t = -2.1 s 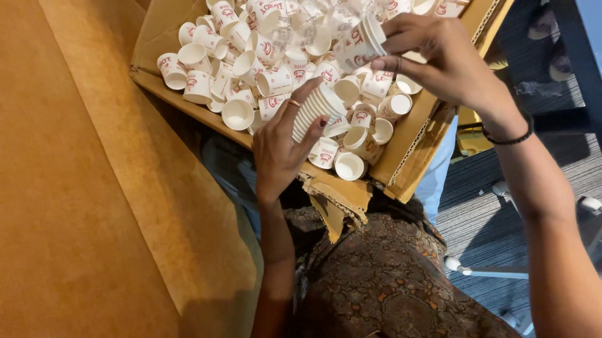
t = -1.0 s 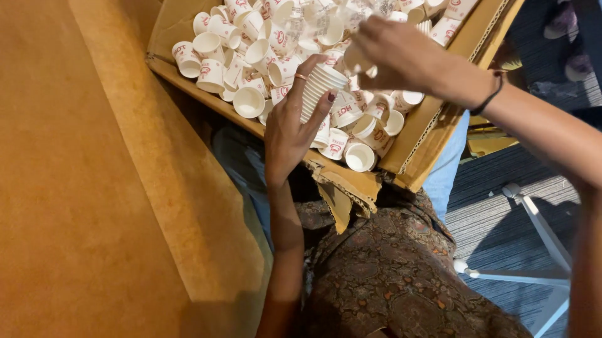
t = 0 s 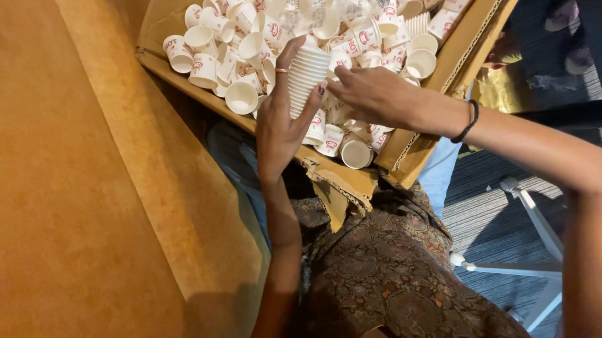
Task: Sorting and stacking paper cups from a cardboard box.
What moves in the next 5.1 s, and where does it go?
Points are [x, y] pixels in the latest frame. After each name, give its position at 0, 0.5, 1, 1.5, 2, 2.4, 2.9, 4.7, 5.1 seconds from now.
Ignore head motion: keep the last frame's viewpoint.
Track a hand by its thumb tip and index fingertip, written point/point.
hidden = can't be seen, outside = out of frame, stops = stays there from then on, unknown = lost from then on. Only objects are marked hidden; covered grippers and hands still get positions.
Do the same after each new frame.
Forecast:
tall stack of white paper cups: [304, 83] [315, 96] [323, 103] [319, 92] [295, 92] [302, 92] [330, 144] [450, 65] [486, 72]
left hand: [316, 83]/[289, 38] [327, 100]/[301, 51] [338, 114]/[301, 51] [332, 104]/[316, 50] [302, 92]/[281, 40] [314, 96]/[297, 44] [329, 151]/[314, 70] unknown
right hand: [347, 118]/[332, 81] [371, 26]/[367, 15] [362, 22]/[343, 16] [347, 55]/[332, 47] [342, 99]/[332, 78] [375, 20]/[368, 16] [376, 127]/[329, 104] [417, 127]/[480, 59] [452, 144]/[518, 61]

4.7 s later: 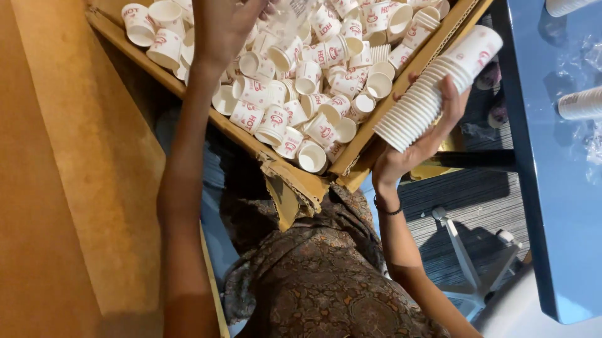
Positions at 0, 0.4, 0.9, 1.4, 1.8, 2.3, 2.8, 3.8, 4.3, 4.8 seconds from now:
tall stack of white paper cups: [437, 89] [471, 99] [317, 188] [309, 183] [310, 179] [319, 165] [313, 155] [316, 148] [324, 140] [336, 130]
clear plastic sleeve: hidden [278, 43] [284, 74] [269, 85] [247, 88] [301, 104] [310, 155] [316, 148] [324, 142] [336, 132]
right hand: [402, 142]/[462, 89] [435, 161]/[497, 95] [310, 235]/[306, 183] [307, 224]/[293, 169] [313, 223]/[317, 143] [327, 192]/[343, 150] [351, 168]/[363, 155] [335, 184]/[335, 156] [342, 181]/[345, 159] [354, 179]/[368, 168]

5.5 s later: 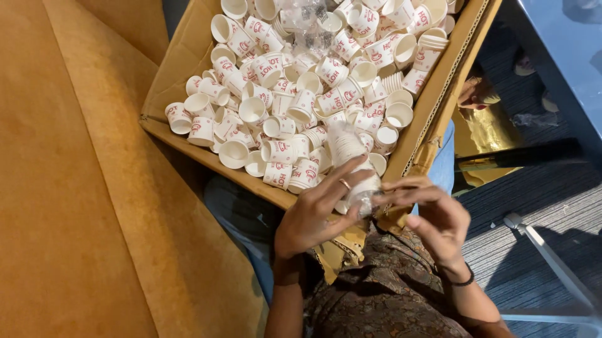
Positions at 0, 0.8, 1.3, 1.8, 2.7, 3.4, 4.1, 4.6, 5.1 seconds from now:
stack of white paper cups: hidden hidden hidden hidden [288, 135] [282, 131] [270, 123] [262, 131] [257, 130]
white paper cup with red print: hidden hidden hidden hidden hidden hidden [292, 92] [274, 118] hidden
left hand: [362, 206]/[369, 173] outside/[283, 337] unknown
right hand: [403, 216]/[398, 203] [577, 200]/[564, 159] unknown

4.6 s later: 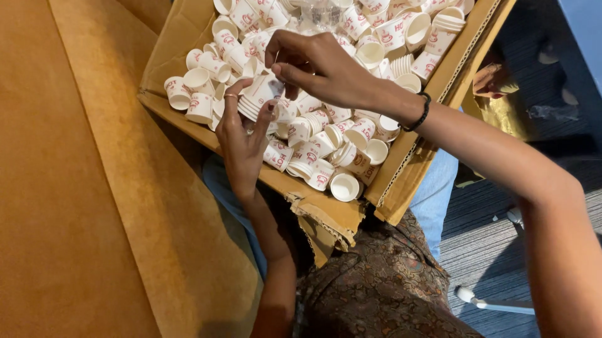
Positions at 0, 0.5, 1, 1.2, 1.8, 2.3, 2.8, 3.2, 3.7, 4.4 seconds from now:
stack of white paper cups: [254, 104] [249, 103] [245, 98] [239, 99] [276, 112] [277, 113] [309, 142] [314, 154] [290, 146] [289, 146]
white paper cup with red print: hidden hidden [274, 45] [263, 66] hidden hidden hidden hidden hidden hidden
white paper cup with red print: hidden hidden hidden hidden hidden hidden [369, 115] [345, 142] hidden hidden
left hand: [269, 99]/[250, 82] [255, 96]/[238, 86] [243, 96]/[236, 87] [236, 94]/[233, 83] [288, 113]/[268, 96] [290, 114]/[269, 96] [323, 148]/[300, 120] [336, 162]/[311, 131] [310, 147]/[285, 131] [303, 144]/[277, 133]
right hand: [275, 65]/[274, 64] [289, 126]/[276, 98] [280, 50]/[285, 30] [273, 52]/[273, 39] [372, 145]/[370, 109] [383, 128]/[384, 122] [390, 123]/[380, 94] [370, 153]/[357, 122] [342, 189]/[333, 150] [355, 170]/[331, 135]

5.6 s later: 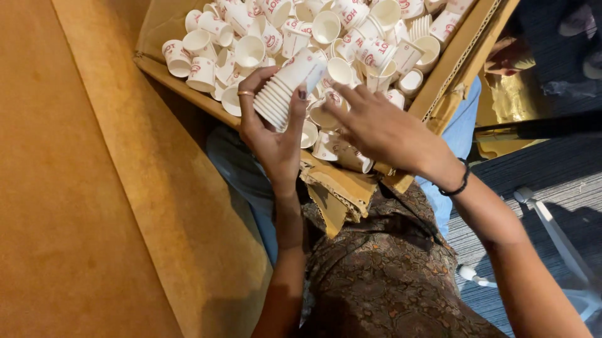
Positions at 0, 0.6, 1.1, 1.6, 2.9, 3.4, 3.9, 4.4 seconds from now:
stack of white paper cups: [289, 89] [273, 129] [315, 129] [287, 98] [306, 127] [295, 98] [289, 106] [266, 109]
white paper cup with red print: hidden [356, 84] [333, 120] hidden hidden hidden hidden hidden
white paper cup with red print: hidden hidden hidden hidden hidden hidden [335, 54] [277, 73]
left hand: [307, 97]/[282, 75] [275, 136]/[253, 110] [341, 130]/[316, 88] [300, 102]/[268, 82] [322, 129]/[292, 95] [308, 111]/[284, 82] [309, 114]/[279, 82] [284, 125]/[249, 95]
right hand: [340, 133]/[324, 98] [342, 108]/[364, 91] [338, 135]/[327, 90] [336, 172]/[340, 161] [360, 122]/[341, 73] [349, 54]/[339, 31] [340, 52]/[325, 30] [306, 57]/[286, 50]

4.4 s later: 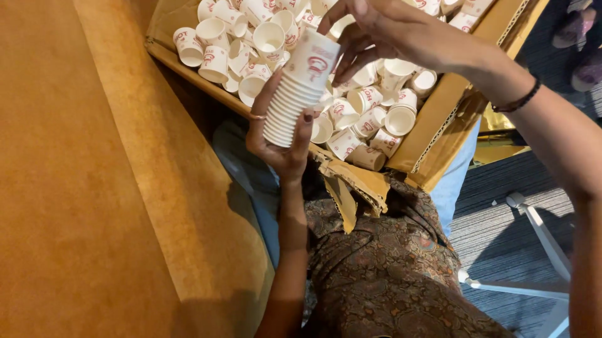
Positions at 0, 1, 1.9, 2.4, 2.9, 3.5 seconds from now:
stack of white paper cups: [297, 94] [298, 105] [329, 66] [323, 69] [318, 97] [326, 88]
white paper cup with red print: hidden hidden [366, 92] [385, 1] [363, 46] hidden
left hand: [313, 111]/[283, 78] [292, 123]/[274, 88] [330, 85]/[310, 55] [320, 93]/[298, 58] [323, 112]/[298, 77] [323, 121]/[296, 85]
right hand: [347, 43]/[323, 36] [358, 73]/[347, 59] [383, 108]/[356, 72] outside [366, 78]/[329, 71] [404, 88]/[394, 67]

